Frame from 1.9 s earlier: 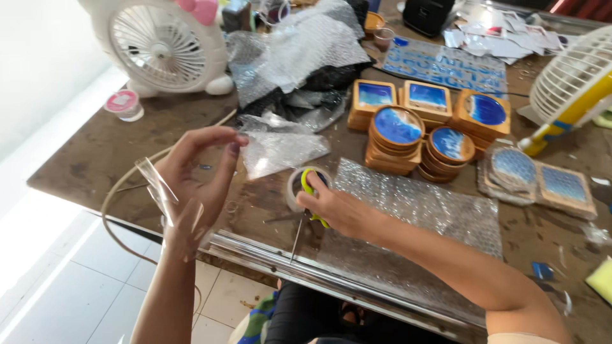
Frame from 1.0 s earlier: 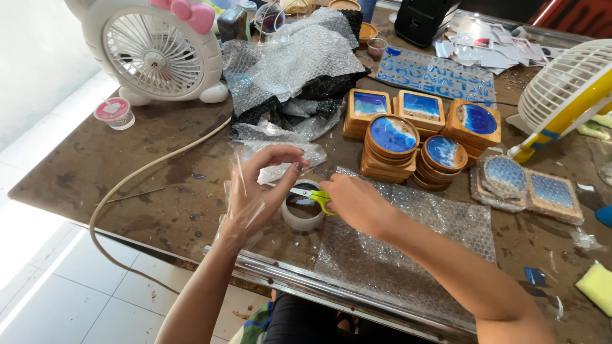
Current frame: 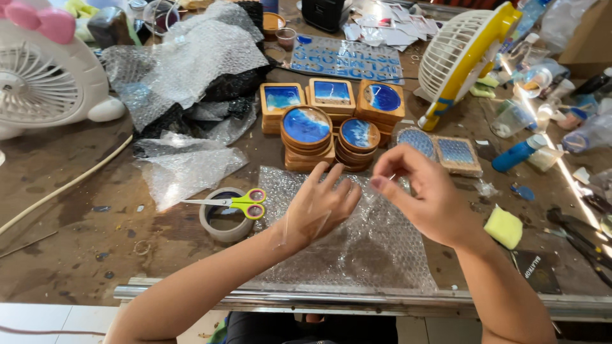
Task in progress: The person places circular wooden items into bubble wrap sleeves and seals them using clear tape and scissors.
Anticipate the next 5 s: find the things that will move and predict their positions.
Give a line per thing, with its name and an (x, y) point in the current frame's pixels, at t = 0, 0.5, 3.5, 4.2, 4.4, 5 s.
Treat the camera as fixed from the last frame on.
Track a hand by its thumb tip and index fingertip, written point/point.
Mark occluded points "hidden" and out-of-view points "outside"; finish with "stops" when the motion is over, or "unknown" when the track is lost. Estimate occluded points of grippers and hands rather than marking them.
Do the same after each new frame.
round wooden coaster with blue resin: (306, 125) (306, 125) (306, 125) (306, 131) (307, 128) (393, 187)
left hand: (346, 192)/(350, 192) (346, 206)/(350, 205) (35, 10)/(19, 5) (314, 149)/(301, 117) (318, 161)/(316, 147) (369, 202)/(369, 199)
right hand: (370, 184)/(374, 174) (331, 213)/(342, 201) (499, 263)/(526, 255) (380, 200)/(381, 182) (370, 188)/(370, 174) (434, 169)/(375, 171)

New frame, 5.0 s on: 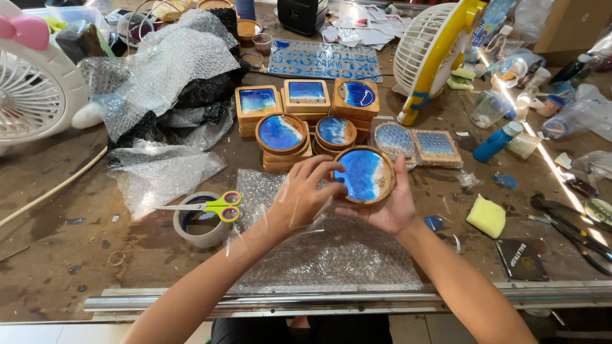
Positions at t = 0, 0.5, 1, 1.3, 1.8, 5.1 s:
round wooden coaster with blue resin: (363, 175) (335, 214) (340, 238) (341, 238) (341, 238) (345, 240)
white Hello Kitty fan with pink bow: (17, 94) (17, 94) (17, 94) outside outside hidden
left hand: (342, 192)/(340, 188) (291, 172)/(293, 166) (96, 63)/(88, 23) (50, 85)/(43, 27) (49, 90)/(39, 23) unknown
right hand: (403, 154)/(348, 162) (323, 239)/(317, 191) (331, 251)/(317, 202) (332, 253)/(317, 204) (331, 239)/(318, 201) (327, 238)/(317, 199)

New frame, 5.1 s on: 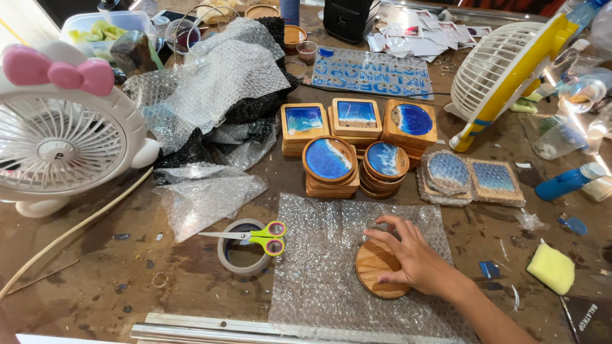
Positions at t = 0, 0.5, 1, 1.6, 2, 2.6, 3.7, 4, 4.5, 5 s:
round wooden coaster with blue resin: (383, 269) (386, 273) (386, 271) (374, 260) (370, 265) (375, 261) (401, 261) (395, 260) (397, 260) (400, 261)
rectangular bubble wrap sheet: (363, 266) (363, 266) (363, 266) (363, 266) (363, 266) (370, 266) (393, 269) (373, 271) (389, 271) (391, 273)
right hand: (373, 277)/(365, 233) (371, 280)/(364, 236) (380, 269)/(379, 237) (369, 299)/(366, 235) (360, 295)/(369, 233) (446, 263)/(459, 236) (460, 254)/(481, 224) (405, 258)/(413, 226) (480, 262)/(481, 227) (418, 342)/(419, 336)

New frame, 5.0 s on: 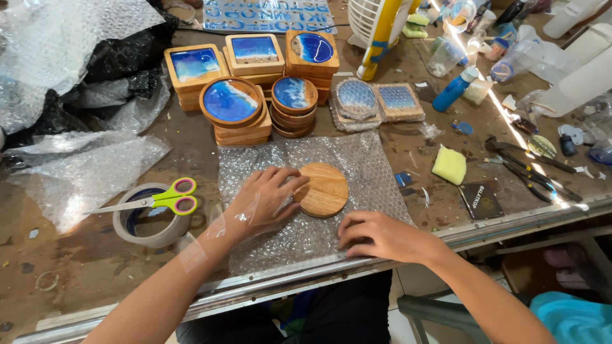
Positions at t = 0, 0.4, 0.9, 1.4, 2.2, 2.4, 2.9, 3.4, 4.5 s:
rectangular bubble wrap sheet: (314, 203) (310, 193) (307, 181) (309, 178) (310, 183) stops
left hand: (300, 205)/(307, 182) (308, 204)/(303, 199) (297, 194)/(297, 174) (322, 218)/(328, 210) (324, 222)/(330, 210) (325, 219)/(329, 212) (318, 218)/(328, 209) (318, 220)/(324, 199) (318, 224)/(316, 202)
right hand: (344, 253)/(345, 249) (343, 230)/(344, 228) (332, 186)/(333, 182) (331, 186)/(324, 177) (314, 165)/(309, 164) (314, 166)/(310, 167) (316, 169)/(317, 167) (324, 192)/(326, 188) (319, 151)/(319, 145)

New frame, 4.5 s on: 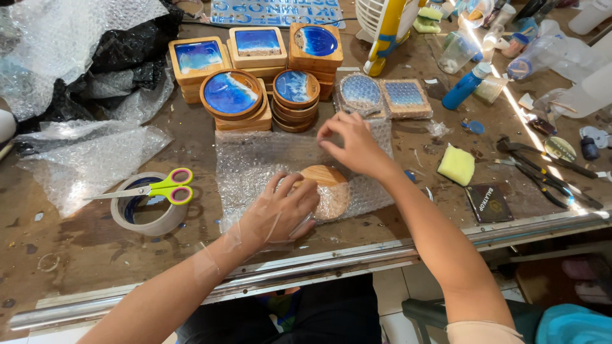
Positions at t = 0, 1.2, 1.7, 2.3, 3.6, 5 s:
round wooden coaster with blue resin: (322, 192) (319, 190) (311, 182) stops
rectangular bubble wrap sheet: (308, 180) (315, 190) (303, 183) (304, 184) (302, 185) (299, 187)
left hand: (316, 221)/(315, 198) (318, 206)/(314, 198) (299, 212)/(306, 190) (300, 216)/(319, 184) stops
right hand: (321, 147)/(321, 141) (338, 220)/(329, 196) (357, 192)/(358, 182) (348, 210)/(342, 199) (362, 171)/(390, 142) (339, 174)/(358, 178)

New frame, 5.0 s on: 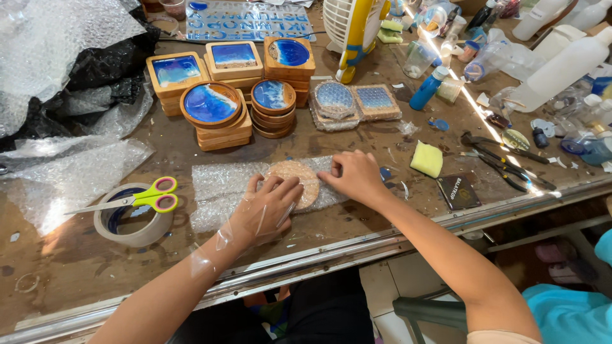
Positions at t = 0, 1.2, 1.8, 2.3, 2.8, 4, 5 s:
rectangular bubble wrap sheet: (282, 190) (276, 192) (262, 193) (261, 194) (261, 191) (259, 192) (255, 193)
left hand: (285, 216)/(303, 185) (284, 217)/(302, 187) (283, 217)/(300, 189) (287, 222)/(286, 198) (262, 184)/(258, 175) (284, 209)/(276, 185) (284, 211)/(278, 172)
right hand: (319, 175)/(337, 178) (321, 176)/(336, 119) (294, 178)/(314, 129) (286, 182)/(300, 146) (289, 198)/(284, 163) (287, 186)/(284, 173) (290, 183)/(295, 179)

